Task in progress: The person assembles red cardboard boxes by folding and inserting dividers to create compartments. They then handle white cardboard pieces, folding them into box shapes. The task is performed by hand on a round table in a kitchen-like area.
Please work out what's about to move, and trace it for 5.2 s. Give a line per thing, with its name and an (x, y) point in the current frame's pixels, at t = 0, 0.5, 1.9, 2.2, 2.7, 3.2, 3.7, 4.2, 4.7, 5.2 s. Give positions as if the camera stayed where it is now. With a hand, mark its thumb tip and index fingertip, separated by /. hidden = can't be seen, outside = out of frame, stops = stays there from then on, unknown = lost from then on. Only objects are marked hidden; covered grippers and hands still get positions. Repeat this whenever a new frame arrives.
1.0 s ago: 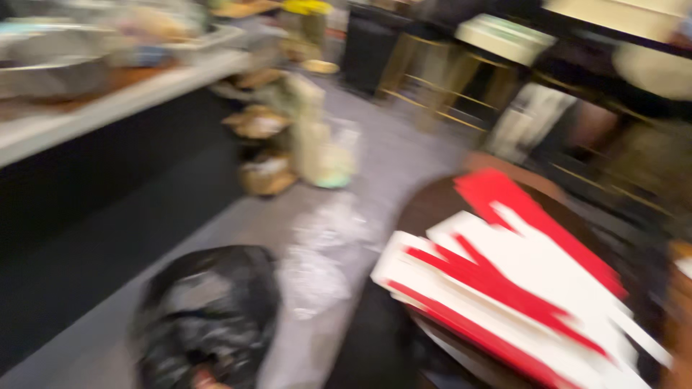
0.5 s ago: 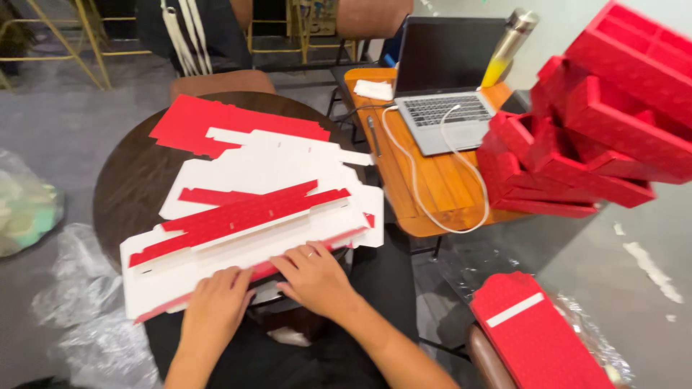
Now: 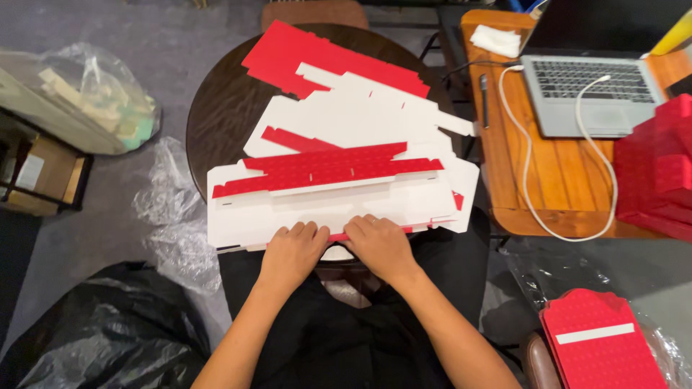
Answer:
left hand: (324, 243)/(317, 240) (326, 240)/(329, 235) (312, 243)/(299, 236) (318, 243)/(317, 240) (332, 238)/(315, 231) (339, 239)/(318, 225) (335, 241)/(319, 232) (333, 242)/(319, 235) (335, 237)/(320, 224) (338, 238)/(325, 220)
right hand: (344, 245)/(353, 235) (348, 236)/(350, 232) (367, 237)/(375, 228) (354, 246)/(354, 232) (349, 232)/(357, 227) (348, 232)/(354, 223) (347, 239)/(355, 230) (347, 238)/(355, 231) (346, 232)/(352, 223) (342, 229)/(347, 221)

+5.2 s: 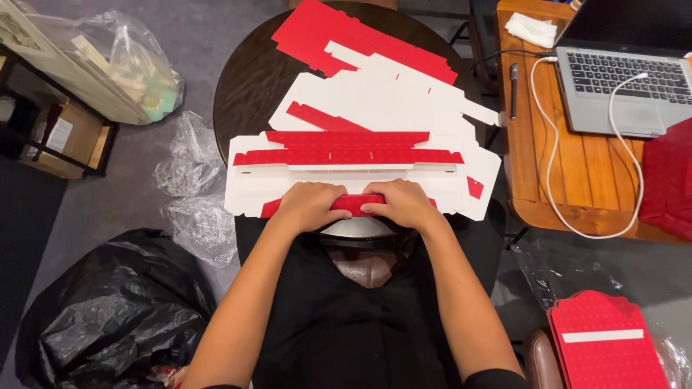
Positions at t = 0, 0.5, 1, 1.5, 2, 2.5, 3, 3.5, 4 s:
red and white cardboard box blank: (348, 178) (348, 185) (348, 183) (348, 185) (357, 177) (347, 167) (334, 174) (349, 172) (356, 173)
left hand: (355, 216)/(343, 197) (338, 219)/(335, 216) (355, 219)/(334, 204) (367, 216)/(365, 183) (337, 187)/(344, 114) (281, 161)/(294, 118) (373, 290)/(375, 257) (309, 249)/(321, 230) (335, 258)/(349, 238)
right hand: (359, 207)/(364, 200) (369, 223)/(370, 214) (362, 216)/(374, 208) (368, 224)/(369, 216) (395, 195)/(387, 191) (409, 191)/(414, 162) (369, 270)/(372, 241) (427, 249)/(416, 240) (385, 253)/(376, 233)

